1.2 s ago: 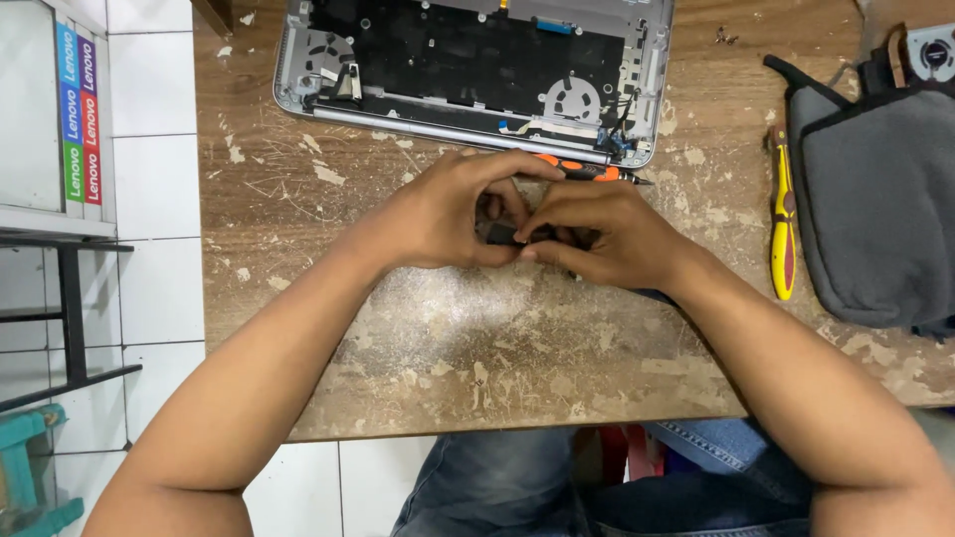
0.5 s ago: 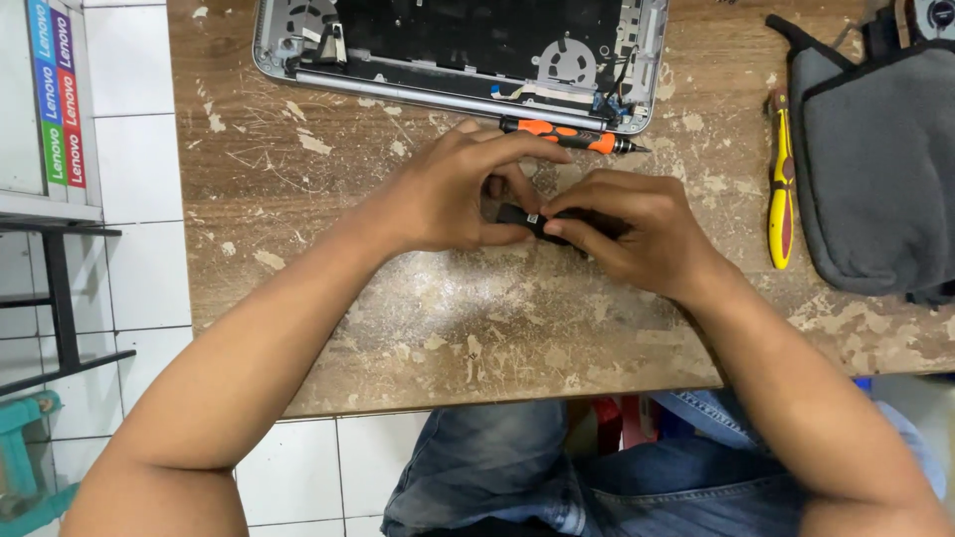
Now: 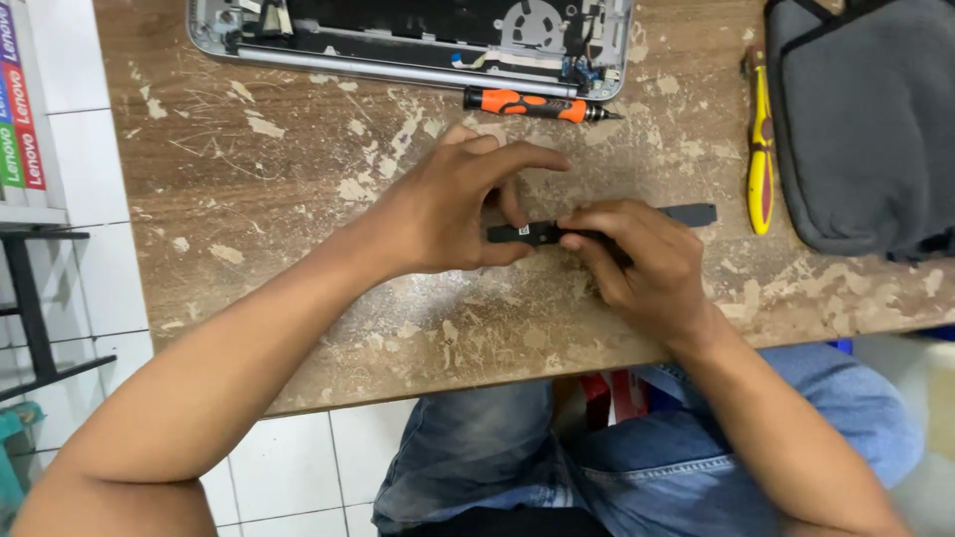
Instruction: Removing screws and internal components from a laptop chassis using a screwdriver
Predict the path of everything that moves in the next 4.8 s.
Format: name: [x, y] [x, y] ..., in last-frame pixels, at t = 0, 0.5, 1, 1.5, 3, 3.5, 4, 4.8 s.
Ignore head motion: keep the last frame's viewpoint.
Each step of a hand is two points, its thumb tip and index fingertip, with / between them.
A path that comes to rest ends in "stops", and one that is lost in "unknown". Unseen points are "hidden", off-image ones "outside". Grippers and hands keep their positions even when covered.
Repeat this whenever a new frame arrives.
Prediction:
left hand: [523, 257]/[564, 171] [532, 265]/[566, 181] [531, 263]/[566, 181] [533, 261]/[565, 179] [528, 253]/[563, 182] [530, 257]/[562, 184] [529, 255]/[559, 194] [531, 251]/[554, 205]
right hand: [563, 235]/[565, 223] [548, 243]/[551, 244] [551, 238]/[552, 235] [564, 221]/[566, 219] [561, 217]/[563, 216] [557, 221]/[557, 221] [548, 233]/[549, 231] [549, 234]/[547, 229]

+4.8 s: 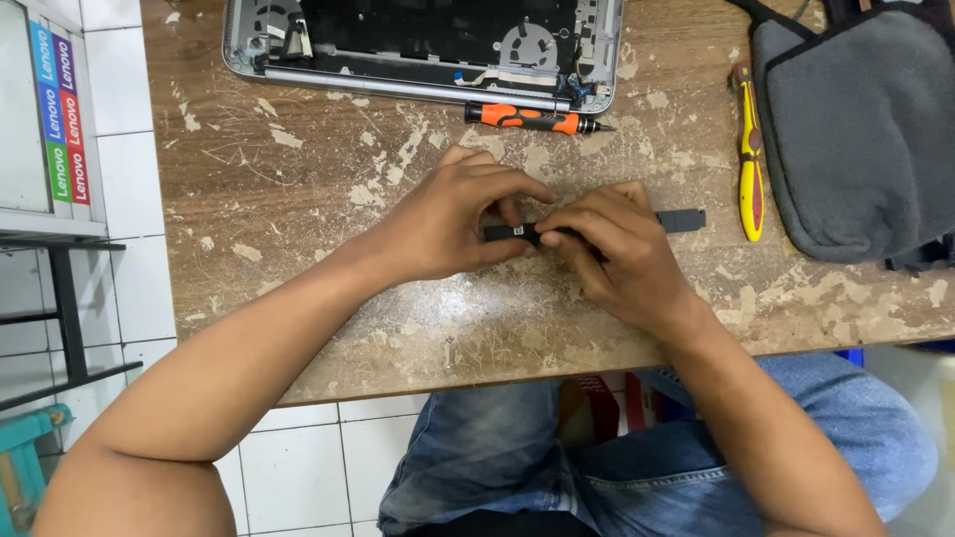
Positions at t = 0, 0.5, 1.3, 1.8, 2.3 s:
left hand: [526, 249]/[546, 205] [529, 252]/[548, 205] [528, 257]/[543, 211] [534, 246]/[534, 224] [531, 240]/[524, 228]
right hand: [542, 232]/[540, 227] [540, 234]/[540, 230] [544, 224]/[548, 221] [543, 227]/[547, 201] [543, 249]/[552, 191]

